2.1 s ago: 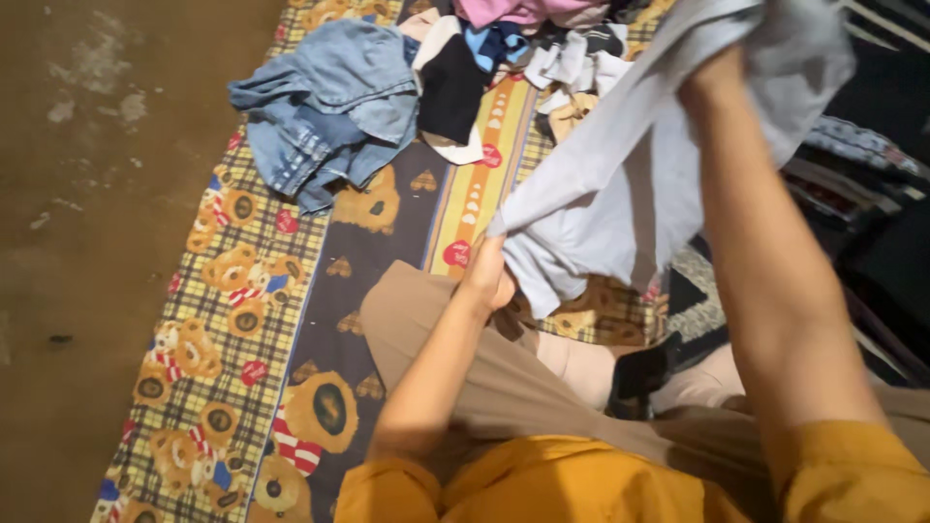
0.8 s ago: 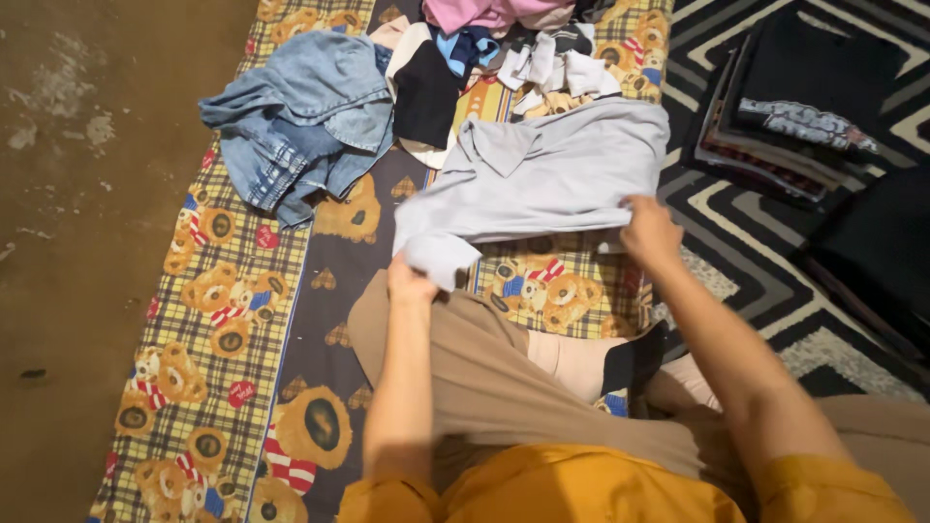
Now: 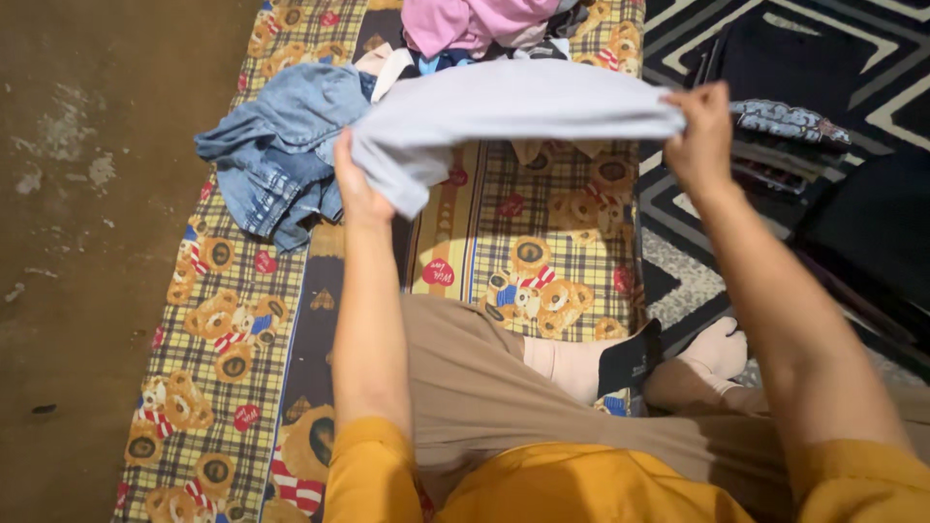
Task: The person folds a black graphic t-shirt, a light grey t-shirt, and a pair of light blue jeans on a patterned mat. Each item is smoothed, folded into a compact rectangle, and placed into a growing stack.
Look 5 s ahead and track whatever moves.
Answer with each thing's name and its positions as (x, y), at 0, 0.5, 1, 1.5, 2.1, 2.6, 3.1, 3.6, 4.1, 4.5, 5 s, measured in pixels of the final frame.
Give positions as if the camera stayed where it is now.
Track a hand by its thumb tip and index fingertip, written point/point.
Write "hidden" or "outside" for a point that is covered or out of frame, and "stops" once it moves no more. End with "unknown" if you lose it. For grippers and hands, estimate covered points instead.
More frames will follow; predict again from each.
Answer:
light grey t-shirt with cartoon print: (509, 105) (527, 164) (525, 184) (528, 186) (529, 178) (524, 176) (527, 192) (525, 187) (526, 189) (527, 179) (538, 172)
left hand: (345, 130)/(376, 113) (406, 242)/(399, 240) (396, 265)/(377, 248) (414, 218)/(396, 207) (429, 142)/(418, 129) (414, 122)/(403, 115) (438, 210)/(419, 183) (436, 248)/(428, 228) (423, 284)/(423, 274) (413, 260)/(415, 260) (433, 163)/(429, 160)
right hand: (679, 126)/(669, 102) (652, 250)/(641, 243) (661, 280)/(670, 269) (559, 235)/(566, 203) (557, 229)/(564, 198) (557, 230)/(564, 199) (557, 238)/(562, 206) (585, 263)/(590, 229) (611, 310)/(620, 294) (642, 273)/(641, 266) (653, 199)/(650, 202)

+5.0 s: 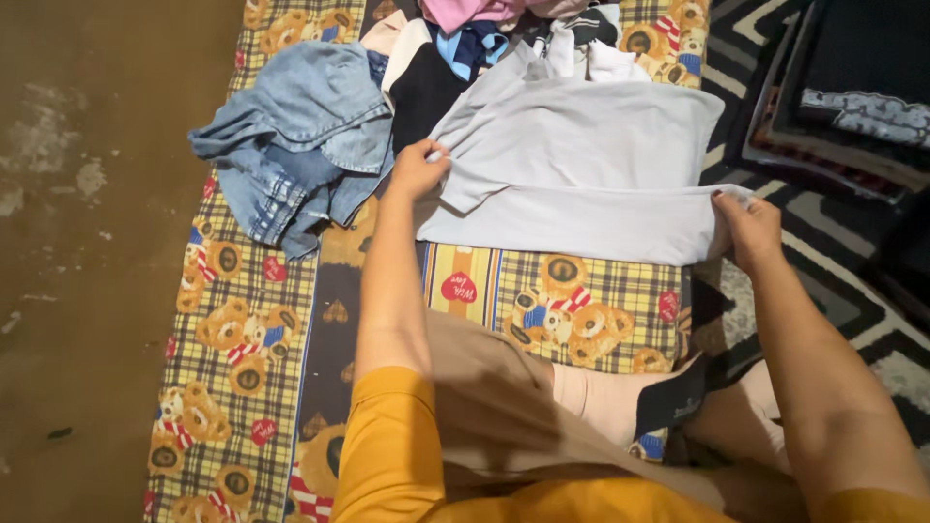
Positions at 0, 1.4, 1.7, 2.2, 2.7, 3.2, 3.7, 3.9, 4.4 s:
light grey t-shirt with cartoon print: (574, 167) (561, 192) (557, 209) (551, 216) (565, 212) (564, 206) stops
left hand: (446, 160)/(441, 155) (396, 245)/(392, 245) (391, 267)/(388, 253) (445, 265)/(451, 261) (429, 200)/(435, 190) (448, 211)/(454, 192) (426, 197)/(431, 193) (420, 211)/(432, 202) (433, 225)/(427, 194)
right hand: (718, 199)/(714, 201) (711, 264)/(710, 277) (713, 282)/(722, 279) (570, 295)/(576, 252) (558, 248)/(549, 232) (475, 247)/(467, 236) (506, 216)/(502, 208) (508, 232)/(492, 234) (499, 237)/(493, 226)

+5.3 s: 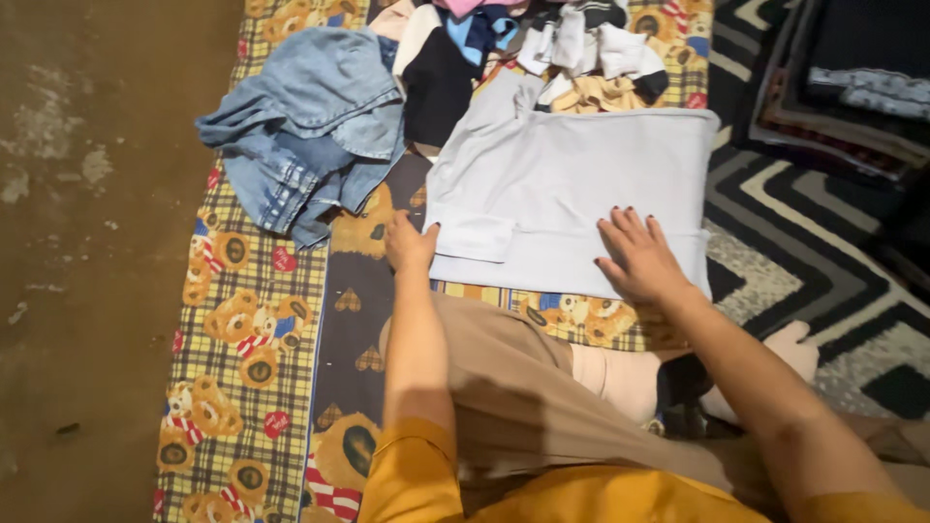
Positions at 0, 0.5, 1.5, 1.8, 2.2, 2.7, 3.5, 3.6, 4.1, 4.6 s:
light grey t-shirt with cartoon print: (570, 200) (576, 205) (579, 207) (575, 206) (572, 206) (569, 209) (566, 231) (565, 230) (565, 232) (577, 234)
left hand: (434, 226)/(406, 212) (454, 285)/(463, 269) (439, 205)/(432, 197) (441, 177)/(429, 166) (428, 173)/(422, 171) (458, 153)/(452, 145) (428, 182)/(431, 182) (414, 193)/(423, 192) (417, 203)/(423, 205) (456, 174)/(442, 164)
right hand: (602, 262)/(604, 222) (707, 316)/(712, 299) (685, 224)/(684, 216) (593, 211)/(587, 185) (554, 218)/(552, 185) (662, 134)/(661, 104) (720, 167)/(719, 155) (731, 181)/(729, 168) (722, 242)/(719, 225) (601, 193)/(596, 184)

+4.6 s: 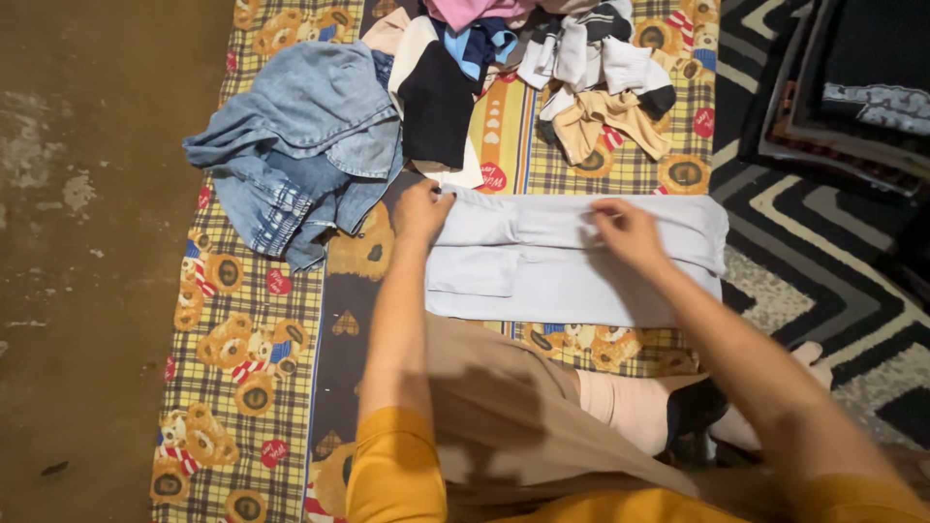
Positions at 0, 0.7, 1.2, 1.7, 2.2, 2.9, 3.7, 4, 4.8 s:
light grey t-shirt with cartoon print: (574, 259) (568, 252) (569, 257) (561, 264) (567, 266) (567, 268) (562, 272) (574, 272) (552, 267)
left hand: (450, 197)/(436, 187) (436, 212)/(434, 208) (437, 233)/(429, 231) (520, 244)/(519, 239) (553, 253)/(551, 256) (588, 244)/(578, 238) (605, 252)/(580, 219) (647, 276)/(627, 236) (542, 235)/(569, 244)
right hand: (598, 218)/(593, 208) (511, 228)/(514, 224) (513, 249)/(522, 236) (624, 252)/(622, 246) (706, 278)/(708, 268) (729, 223)/(718, 230) (695, 251)/(684, 257) (715, 263)/(699, 249) (646, 256)/(641, 220)

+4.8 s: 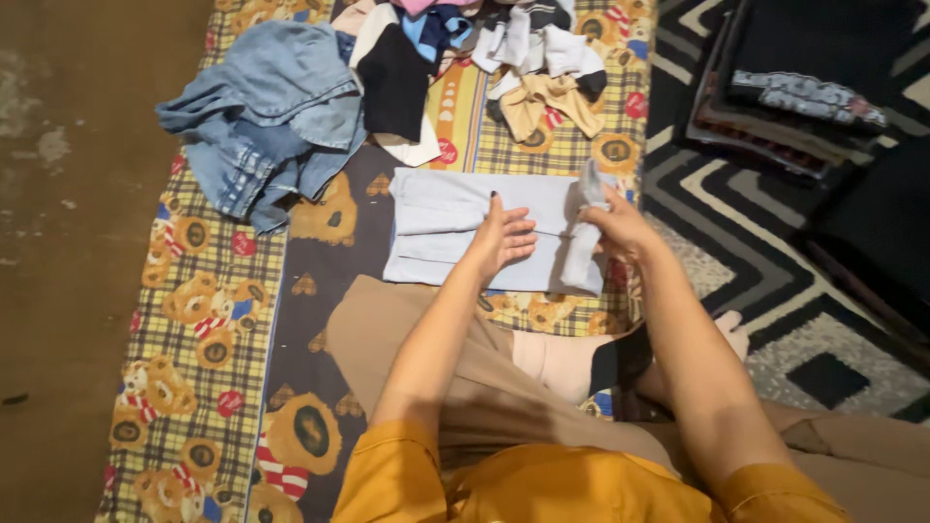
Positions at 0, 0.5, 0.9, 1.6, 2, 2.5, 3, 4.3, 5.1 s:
light grey t-shirt with cartoon print: (501, 230) (497, 230) (491, 231) (493, 228) (492, 227) (488, 226) (488, 224) (562, 237) (523, 239)
left hand: (494, 200)/(523, 213) (496, 214)/(509, 223) (523, 225)/(510, 222) (518, 224)/(512, 205) (513, 211)/(509, 188) (511, 207)/(500, 204) (524, 210)/(518, 192) (622, 222)/(599, 196) (454, 211)/(485, 231)
right hand: (582, 215)/(581, 184) (525, 218)/(531, 192) (594, 212)/(592, 199) (555, 239)/(562, 203) (567, 226)/(572, 203) (587, 179)/(594, 174) (572, 195)/(577, 168) (651, 209)/(650, 199) (486, 239)/(494, 213)

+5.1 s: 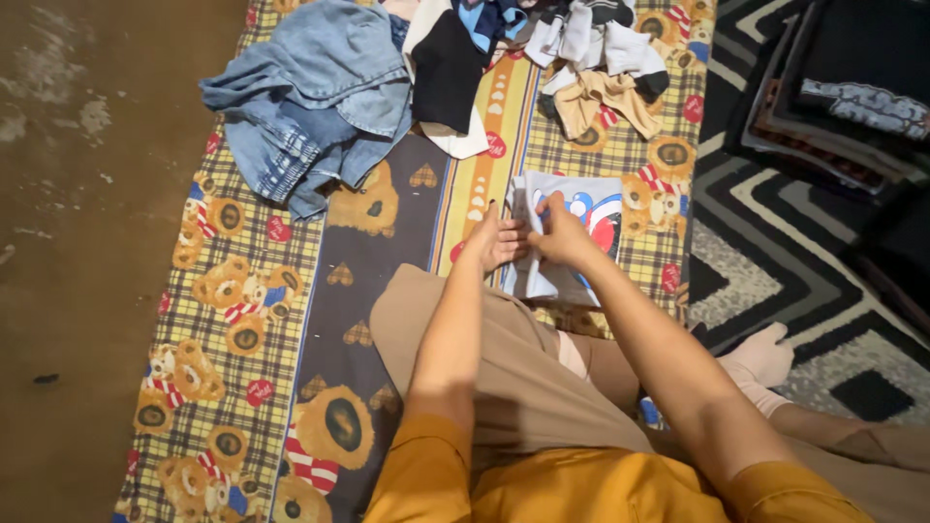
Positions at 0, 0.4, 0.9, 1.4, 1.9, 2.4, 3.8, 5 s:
light grey t-shirt with cartoon print: (567, 237) (560, 235) (571, 237) (615, 214) (608, 232) (609, 226) (605, 239) (611, 236)
left hand: (494, 202)/(522, 224) (526, 215)/(524, 222) (555, 229)/(544, 239) (525, 176)/(574, 190) (551, 243)/(543, 242) (551, 252)/(545, 251) (561, 253)/(550, 251) (593, 229)/(565, 188)
right hand: (533, 236)/(543, 209) (561, 219)/(566, 201) (593, 250)/(599, 228) (621, 261)/(608, 241) (692, 251)/(694, 246) (683, 248)/(684, 252) (656, 240)/(653, 244) (628, 223)/(646, 189)

